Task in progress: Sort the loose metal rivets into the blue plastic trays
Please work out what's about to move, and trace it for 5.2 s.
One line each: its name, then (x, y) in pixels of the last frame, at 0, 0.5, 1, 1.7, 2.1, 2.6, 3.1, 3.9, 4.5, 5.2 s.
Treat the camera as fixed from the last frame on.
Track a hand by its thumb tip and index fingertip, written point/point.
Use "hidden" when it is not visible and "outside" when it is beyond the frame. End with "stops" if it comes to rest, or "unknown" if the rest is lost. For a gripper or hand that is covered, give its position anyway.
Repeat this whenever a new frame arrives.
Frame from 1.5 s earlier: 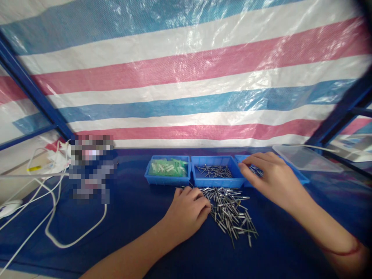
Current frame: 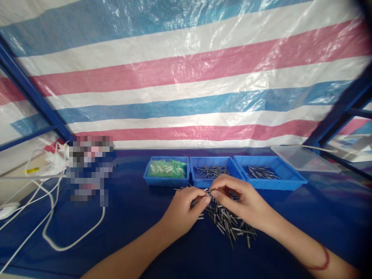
left hand: (209, 198)/(209, 205) (207, 198)/(206, 194) (212, 215)/(211, 205) (200, 247)/(191, 221) (202, 219)/(197, 221) (206, 213)/(200, 207) (208, 199)/(207, 206) (203, 195)/(202, 198) (210, 216)/(209, 214) (206, 202)/(206, 203)
right hand: (214, 193)/(211, 193) (219, 187)/(215, 191) (261, 159)/(265, 163) (204, 227)/(201, 217) (205, 215)/(205, 220) (211, 201)/(206, 203) (208, 198)/(205, 199) (213, 195)/(210, 200) (261, 164)/(266, 168) (208, 202)/(206, 201)

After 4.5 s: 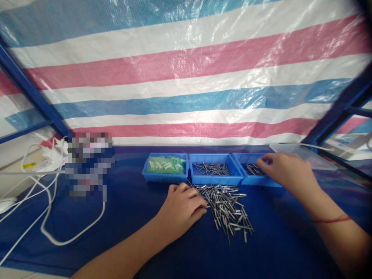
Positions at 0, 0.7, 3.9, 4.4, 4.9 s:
left hand: (208, 212)/(206, 210) (204, 198)/(204, 200) (205, 200)/(208, 191) (205, 200)/(210, 194) (205, 201)/(209, 199)
right hand: (259, 161)/(264, 165) (206, 198)/(204, 197) unknown

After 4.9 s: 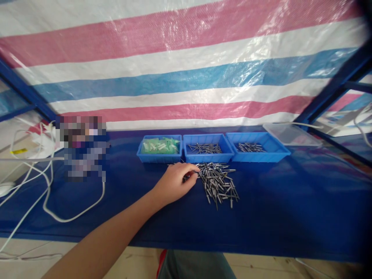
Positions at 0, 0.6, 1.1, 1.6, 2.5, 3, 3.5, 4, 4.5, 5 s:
metal rivet: hidden hidden (196, 162) (196, 162) (242, 136) hidden hidden hidden hidden hidden
left hand: (197, 175)/(201, 174) (202, 177)/(200, 177) (192, 162)/(193, 165) (197, 167)/(199, 169) (215, 208)/(213, 187) (202, 192)/(201, 194) (199, 188)/(198, 189) (194, 177)/(196, 180) (191, 165)/(196, 160) (196, 168)/(198, 171)

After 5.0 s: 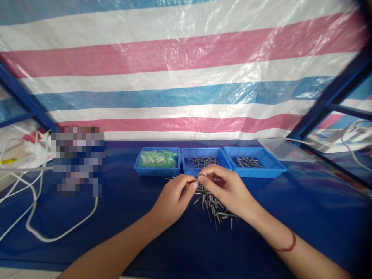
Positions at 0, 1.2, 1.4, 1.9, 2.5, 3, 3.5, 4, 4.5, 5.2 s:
metal rivet: hidden hidden hidden (223, 179) (202, 185) (200, 183) (207, 174) hidden hidden hidden
left hand: (195, 185)/(196, 188) (181, 205)/(174, 178) (182, 203)/(177, 185) (191, 194)/(192, 182) (200, 188)/(201, 189) (196, 184)/(198, 184) (200, 192)/(200, 187) (197, 196)/(199, 197) (192, 184)/(195, 187) (191, 180)/(193, 181)
right hand: (200, 179)/(199, 181) (234, 200)/(226, 183) (227, 202)/(220, 186) (220, 184)/(221, 189) (204, 190)/(205, 200) (203, 189)/(201, 193) (215, 168)/(214, 173) (242, 154)/(241, 147) (204, 186)/(198, 187) (201, 180)/(199, 182)

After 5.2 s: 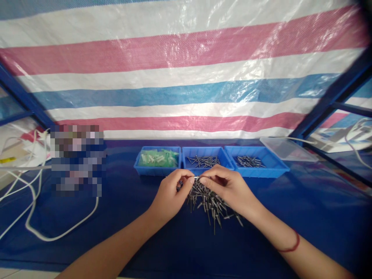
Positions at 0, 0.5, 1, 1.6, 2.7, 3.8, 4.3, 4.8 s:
metal rivet: (196, 177) (199, 178) (222, 155) hidden hidden hidden hidden hidden
metal rivet: hidden hidden hidden hidden (198, 181) (210, 171) hidden hidden
left hand: (192, 179)/(195, 181) (198, 184)/(199, 185) (203, 196)/(202, 181) (200, 198)/(199, 194) (196, 184)/(199, 183) (201, 190)/(203, 186) (199, 197)/(198, 198) (198, 193)/(196, 195)
right hand: (202, 179)/(200, 182) (204, 177)/(201, 179) (230, 159)/(226, 160) (230, 160)/(229, 160) (197, 186)/(197, 196) (217, 169)/(215, 173) (238, 156)/(235, 153) (206, 181)/(203, 185)

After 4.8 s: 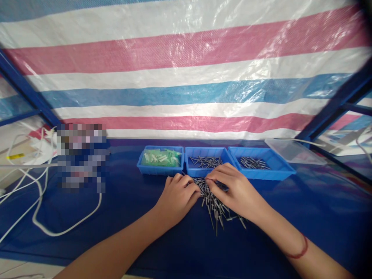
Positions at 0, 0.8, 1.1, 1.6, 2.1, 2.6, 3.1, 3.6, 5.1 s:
left hand: (201, 194)/(199, 195) (199, 189)/(200, 191) (200, 187)/(203, 188) (198, 183)/(199, 184) (198, 182)/(199, 182) (207, 205)/(206, 192) (203, 198)/(201, 196) (203, 200)/(200, 195) (203, 186)/(203, 192)
right hand: (209, 182)/(206, 186) (205, 188)/(203, 190) (205, 186)/(203, 192) (202, 189)/(200, 192) (201, 187)/(201, 190) (253, 153)/(254, 155) (244, 157)/(243, 158) (213, 181)/(212, 185) (209, 180)/(208, 183)

